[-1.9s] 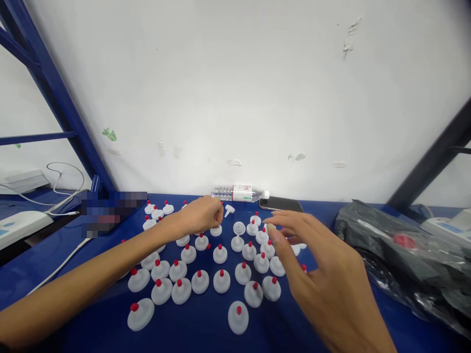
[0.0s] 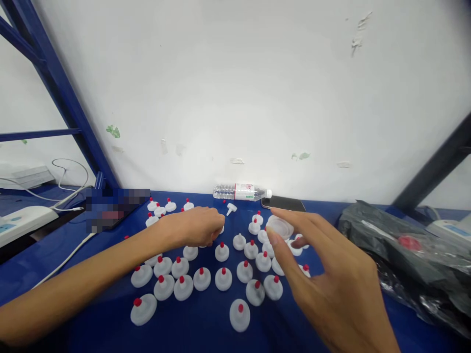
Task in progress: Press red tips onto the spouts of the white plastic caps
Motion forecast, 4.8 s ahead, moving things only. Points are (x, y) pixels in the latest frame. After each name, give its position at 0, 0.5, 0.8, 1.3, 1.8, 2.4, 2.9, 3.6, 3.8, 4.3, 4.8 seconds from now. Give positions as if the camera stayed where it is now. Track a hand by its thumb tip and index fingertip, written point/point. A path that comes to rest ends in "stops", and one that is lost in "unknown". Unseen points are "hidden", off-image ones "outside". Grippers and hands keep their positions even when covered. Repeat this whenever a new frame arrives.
white plastic spout cap: (279, 227) (275, 224) (270, 227) (270, 224) (271, 223) (275, 225) (273, 227) (271, 231) stops
small red tip: hidden hidden (247, 214) (252, 217) (253, 219) hidden hidden hidden hidden hidden (256, 235)
left hand: (203, 240)/(210, 244) (233, 216)/(230, 215) (254, 218)/(245, 222) (259, 216)/(257, 225) (260, 213)/(255, 226) (224, 256)/(226, 268) (221, 263)/(225, 266) (229, 249)/(232, 249) (228, 250)/(230, 254) (229, 249)/(228, 253) (258, 243)/(256, 241)
right hand: (276, 233)/(271, 212) (274, 234)/(274, 210) (273, 234)/(264, 215) (273, 233)/(269, 215) (273, 232)/(270, 215) (275, 233)/(273, 216) (271, 235)/(270, 217) (270, 237)/(267, 223) stops

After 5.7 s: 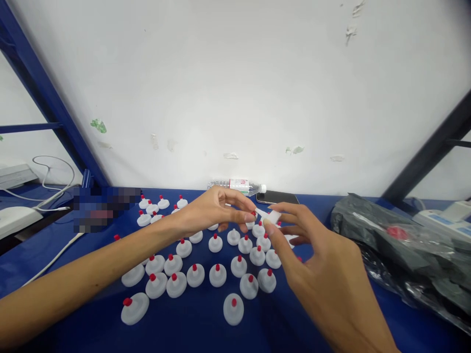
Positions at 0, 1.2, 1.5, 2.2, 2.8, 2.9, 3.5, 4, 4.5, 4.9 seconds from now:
white plastic spout cap: (270, 218) (224, 227) stops
white plastic spout cap: (226, 204) (226, 204) (226, 204) (294, 205) (334, 193) (340, 193) (348, 190) (320, 197) (279, 220) (277, 229)
small red tip: (255, 213) (225, 218) stops
small red tip: hidden hidden hidden hidden hidden hidden hidden (231, 192) (277, 209) hidden
left hand: (257, 219)/(257, 216) (224, 223)/(234, 220) (225, 199)/(228, 198) (291, 209)/(292, 209) (222, 211)/(224, 207) (218, 214)/(223, 210) (217, 215)/(218, 211) (226, 194)/(226, 193) (280, 211)/(287, 217) (273, 220)/(279, 228)
right hand: (270, 224)/(270, 211) (273, 222)/(273, 200) (277, 221)/(274, 201) (288, 217)/(291, 190) (321, 204)/(339, 183) (325, 202)/(342, 183) (332, 199)/(350, 182) (311, 207)/(320, 191) (278, 230)/(280, 213) (275, 234)/(276, 219)

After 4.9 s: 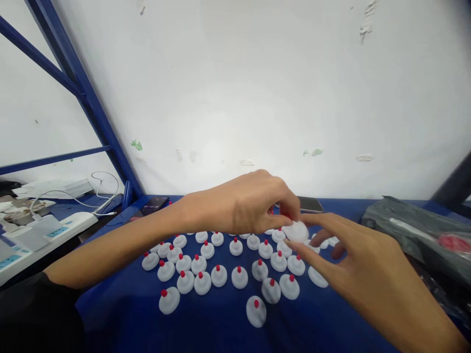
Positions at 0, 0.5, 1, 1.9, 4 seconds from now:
white plastic spout cap: (296, 231) (268, 202) (248, 220) stops
gray plastic bag with red tips: (431, 250) (431, 250) (431, 250) (431, 250) outside
left hand: (290, 223)/(297, 230) (269, 197)/(269, 203) (251, 218)/(251, 221) (237, 205)/(237, 201) outside
right hand: (294, 237)/(295, 222) (304, 221)/(310, 197) (329, 212)/(323, 206) (331, 215)/(318, 208) unknown

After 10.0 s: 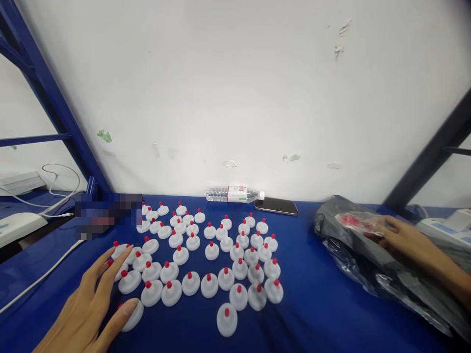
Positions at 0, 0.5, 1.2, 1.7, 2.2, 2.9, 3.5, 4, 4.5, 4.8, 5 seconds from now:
small red tip: hidden hidden (232, 227) (223, 231) (223, 237) (216, 258) (218, 259) (240, 222) (236, 232) stops
gray plastic bag with red tips: (383, 260) (374, 252) stops

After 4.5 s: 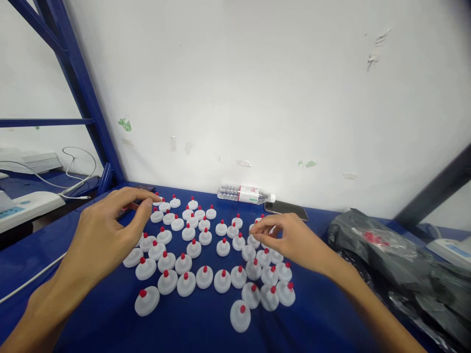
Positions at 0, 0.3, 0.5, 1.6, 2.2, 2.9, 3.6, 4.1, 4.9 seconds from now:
small red tip: (252, 231) (251, 232) (251, 234) (240, 235) stops
left hand: (150, 202)/(157, 202) (150, 202)/(158, 202) (151, 202)/(157, 201) (152, 202)/(159, 202) (143, 197)/(154, 198) (157, 181)/(165, 183) (158, 179)/(176, 187) (176, 194)/(171, 197) (174, 204)/(171, 197)
right hand: (256, 234)/(250, 238) (257, 236)/(246, 234) (254, 236)/(250, 241) (248, 243)/(243, 236) (287, 203)/(290, 218) (286, 205)/(284, 217) (287, 210)/(288, 221) (287, 214)/(288, 224) (284, 217)/(282, 225)

